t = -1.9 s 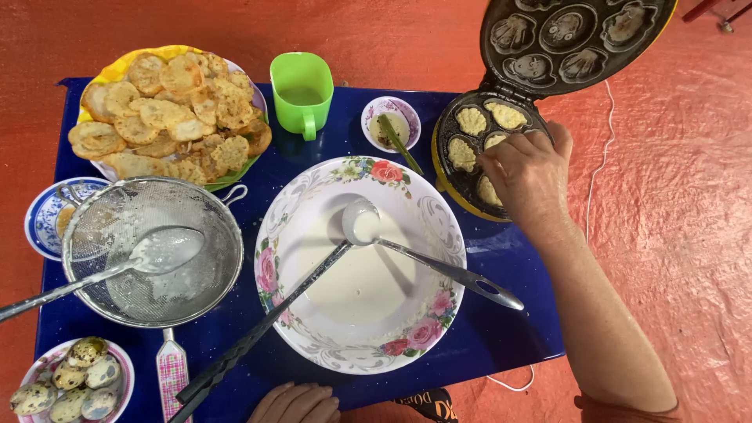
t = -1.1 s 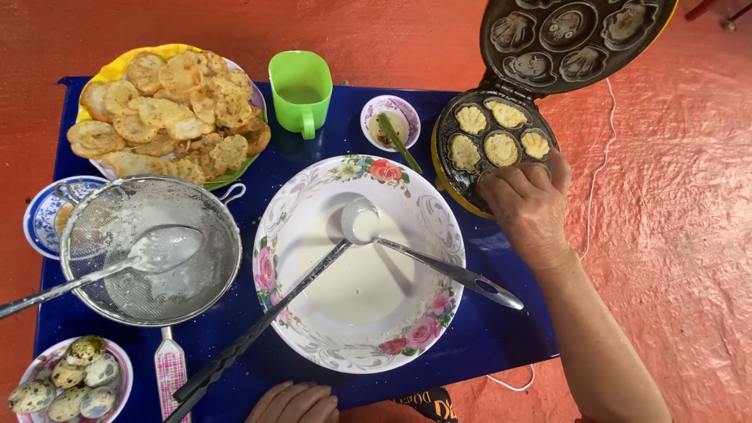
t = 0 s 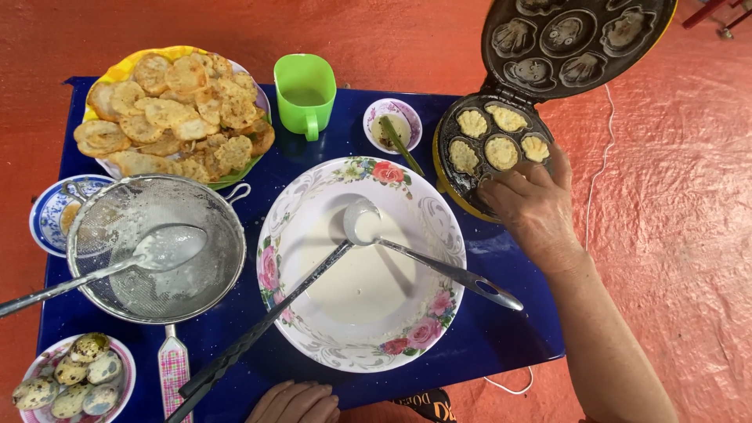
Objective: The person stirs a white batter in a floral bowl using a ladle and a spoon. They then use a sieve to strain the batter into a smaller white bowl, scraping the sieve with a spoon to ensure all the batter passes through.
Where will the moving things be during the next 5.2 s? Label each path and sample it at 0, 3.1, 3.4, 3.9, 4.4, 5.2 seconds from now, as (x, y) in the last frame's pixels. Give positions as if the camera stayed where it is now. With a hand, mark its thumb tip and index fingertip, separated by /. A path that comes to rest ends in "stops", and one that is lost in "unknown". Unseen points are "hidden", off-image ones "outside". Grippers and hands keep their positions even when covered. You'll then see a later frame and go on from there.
metal ladle: (417, 255) (417, 255) (417, 255) (417, 255) (414, 242) (405, 224)
pair of black chopsticks: (261, 328) (261, 328) (261, 328) (261, 328) (261, 328) (306, 283)
right hand: (484, 182)/(489, 184) (517, 343)/(526, 321) (498, 329)/(504, 309) (471, 410)/(484, 347) (500, 276)/(501, 261) (457, 249)/(443, 235)

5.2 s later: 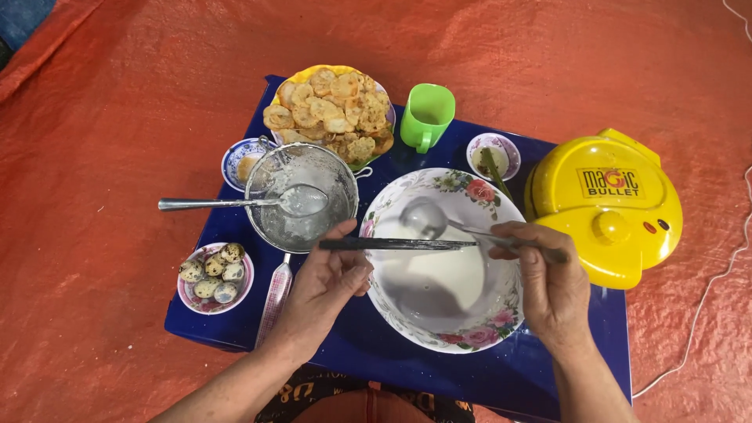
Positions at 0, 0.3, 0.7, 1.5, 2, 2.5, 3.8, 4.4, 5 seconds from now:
metal ladle: (484, 234) (486, 236) (497, 229) (479, 233) (515, 269) (494, 232) (495, 231) (499, 237) (506, 236)
pair of black chopsticks: (397, 244) (392, 250) (394, 250) (415, 242) (388, 226) (356, 224) (347, 210) (351, 212) (355, 221)
left hand: (365, 270)/(357, 225) (338, 290)/(325, 237) (334, 279)/(325, 239) (383, 239)/(395, 226) (381, 229)/(384, 198) (341, 221)/(335, 189) (327, 209)/(319, 192) (338, 211)/(335, 192) (329, 212)/(320, 197)
right hand: (529, 251)/(519, 239) (553, 246)/(546, 235) (558, 253)/(558, 237) (514, 266)/(505, 249) (584, 252)/(573, 242) (530, 263)/(506, 257) (543, 267)/(533, 249) (547, 262)/(524, 264) (583, 266)/(584, 250)

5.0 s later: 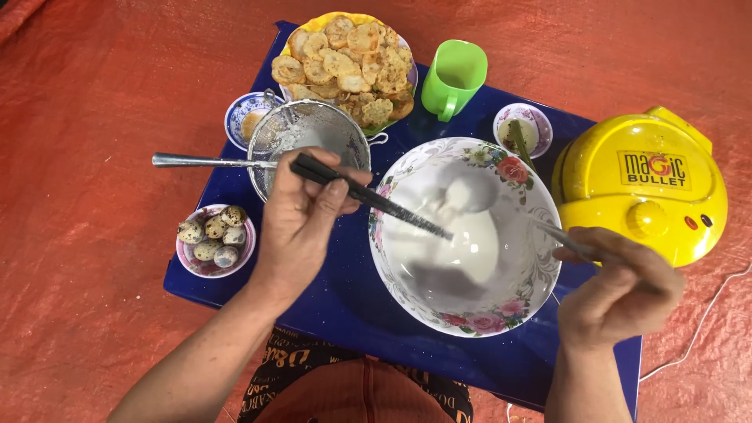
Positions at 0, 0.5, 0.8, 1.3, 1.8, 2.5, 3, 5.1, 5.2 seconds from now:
metal ladle: (541, 226) (518, 222) (546, 250) (531, 216) (521, 217) (547, 220) (517, 230) (440, 268) (440, 268)
pair of black chopsticks: (371, 197) (364, 196) (349, 216) (349, 192) (355, 195) (357, 207) (348, 203) (267, 178) (266, 191)
left hand: (342, 184)/(333, 167) (351, 203)/(344, 184) (339, 221)/(336, 194) (324, 192)/(315, 175) (334, 196)/(326, 182) (327, 199)/(318, 183) (324, 200)/(315, 184) unknown
right hand: (628, 268)/(629, 249) (559, 275)/(538, 248) (644, 257)/(579, 246) (610, 271)/(573, 234) (569, 278)/(561, 258) (665, 276)/(654, 253) (598, 277)/(555, 241) (503, 393)/(518, 390) (508, 404)/(520, 401)

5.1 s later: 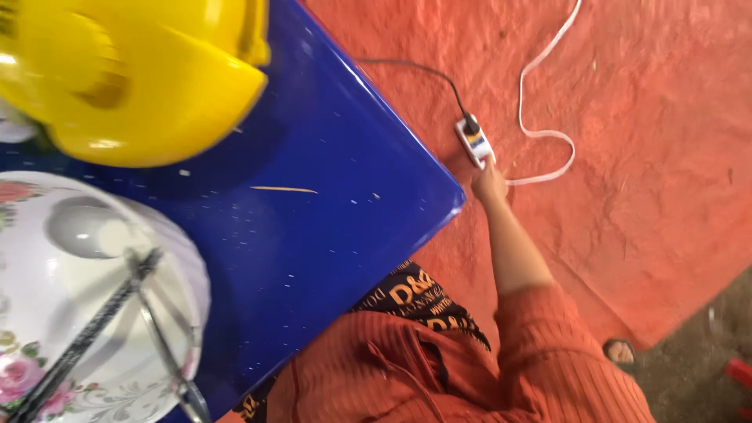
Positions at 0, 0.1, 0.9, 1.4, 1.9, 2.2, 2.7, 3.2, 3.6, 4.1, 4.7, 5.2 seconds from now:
metal ladle: (147, 311) (147, 311) (226, 310) (71, 293) (23, 328) (3, 310) (111, 311) outside (32, 274) (24, 286) (119, 300) (139, 310)
pair of black chopsticks: (85, 338) (100, 345) (182, 313) (124, 330) (120, 344) (113, 336) (115, 341) (116, 343) (111, 335) (121, 330) (105, 296) (141, 302)
right hand: (476, 175)/(486, 155) (478, 188)/(487, 172) (253, 414)/(229, 409) outside outside outside outside outside outside/(11, 411) outside outside/(13, 405) outside/(51, 421)

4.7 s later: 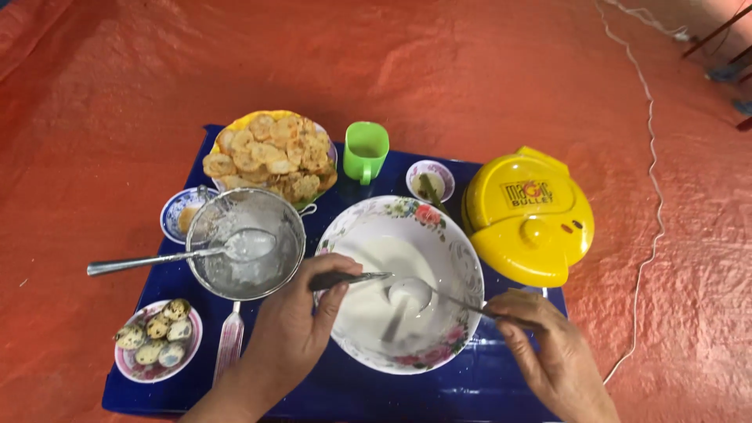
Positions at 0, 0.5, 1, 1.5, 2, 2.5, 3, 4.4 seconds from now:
metal ladle: (458, 303) (465, 316) (471, 313) (445, 299) (449, 288) (465, 290) (426, 307) (431, 261)
pair of black chopsticks: (350, 278) (329, 298) (333, 294) (342, 297) (329, 295) (296, 295) (277, 306) (337, 290)
left hand: (340, 288)/(350, 268) (327, 304)/(334, 286) (335, 301)/(339, 278) (336, 301)/(343, 284) (315, 297)/(320, 283) (286, 299)/(287, 289) (269, 309)/(271, 300) (335, 300)/(340, 286)
right hand: (503, 328)/(491, 311) (505, 345)/(499, 329) (491, 334)/(483, 332) (473, 328)/(463, 324) (468, 321)/(456, 310) (472, 325)/(463, 315) (464, 338)/(451, 333) (462, 289)/(448, 283)

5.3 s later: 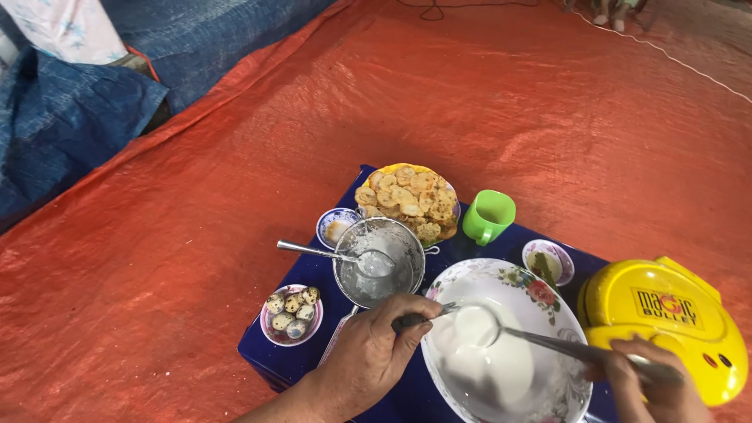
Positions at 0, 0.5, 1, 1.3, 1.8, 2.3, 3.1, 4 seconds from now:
metal ladle: (550, 343) (558, 353) (540, 340) (558, 352) (554, 370) (559, 349) (538, 325) (562, 332)
pair of black chopsticks: (424, 316) (440, 316) (435, 313) (430, 316) (435, 341) (449, 339) (431, 317) (408, 360)
left hand: (428, 326)/(432, 311) (440, 325)/(445, 313) (437, 321)/(442, 308) (435, 325)/(439, 313) (427, 325)/(432, 325) (449, 363)/(450, 356) (435, 330)/(440, 317) (390, 373)/(393, 365)
right hand: (612, 357)/(617, 345) (591, 385)/(579, 381) (574, 376)/(561, 363) (580, 394)/(575, 385) (615, 360)/(614, 354) (654, 393)/(645, 385) (565, 371)/(554, 361) (606, 371)/(612, 371)

